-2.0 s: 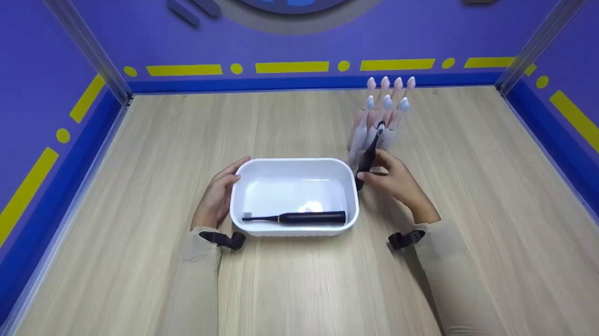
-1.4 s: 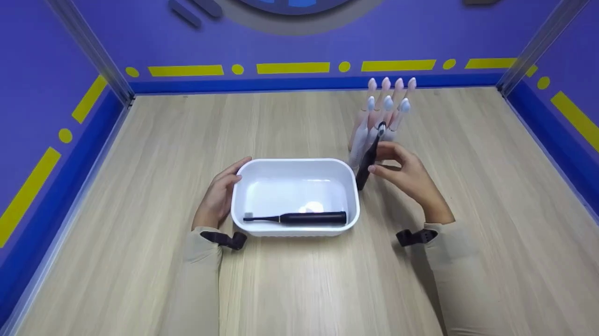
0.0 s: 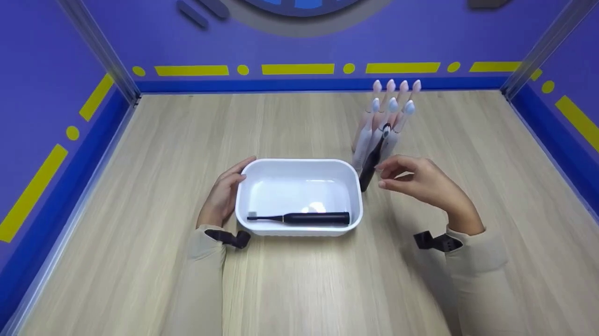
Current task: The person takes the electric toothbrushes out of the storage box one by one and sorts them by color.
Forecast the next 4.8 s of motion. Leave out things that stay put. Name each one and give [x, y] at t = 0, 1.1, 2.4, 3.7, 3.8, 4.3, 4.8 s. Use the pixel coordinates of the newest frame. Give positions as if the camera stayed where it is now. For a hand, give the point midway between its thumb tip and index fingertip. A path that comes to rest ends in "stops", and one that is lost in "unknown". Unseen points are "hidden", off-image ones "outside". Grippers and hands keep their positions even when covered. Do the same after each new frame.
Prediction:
right hand: [381, 181] [329, 202] [308, 206] [307, 221] stops

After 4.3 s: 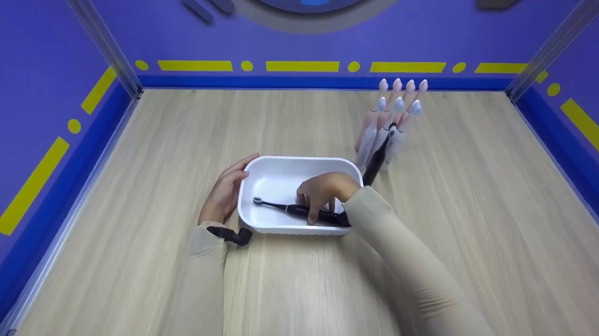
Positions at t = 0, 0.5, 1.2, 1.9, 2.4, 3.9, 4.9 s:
black electric toothbrush: [306, 212] [306, 212] [306, 210] [307, 202] [307, 197] [320, 182] [355, 166]
right hand: [310, 219] [310, 219] [311, 218] [314, 210] [314, 205] [322, 190] [358, 177]

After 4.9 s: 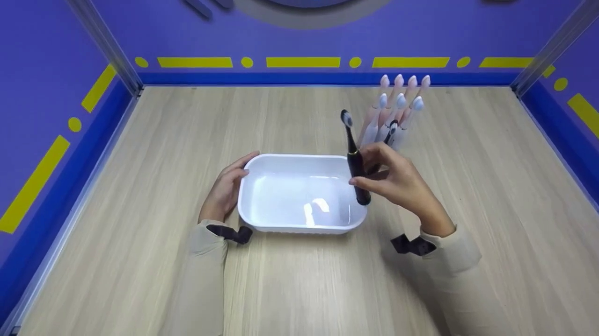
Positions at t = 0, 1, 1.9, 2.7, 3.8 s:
black electric toothbrush: [356, 164] [394, 151] [402, 149] [396, 154] [391, 159]
right hand: [359, 175] [395, 162] [402, 158] [397, 162] [391, 167]

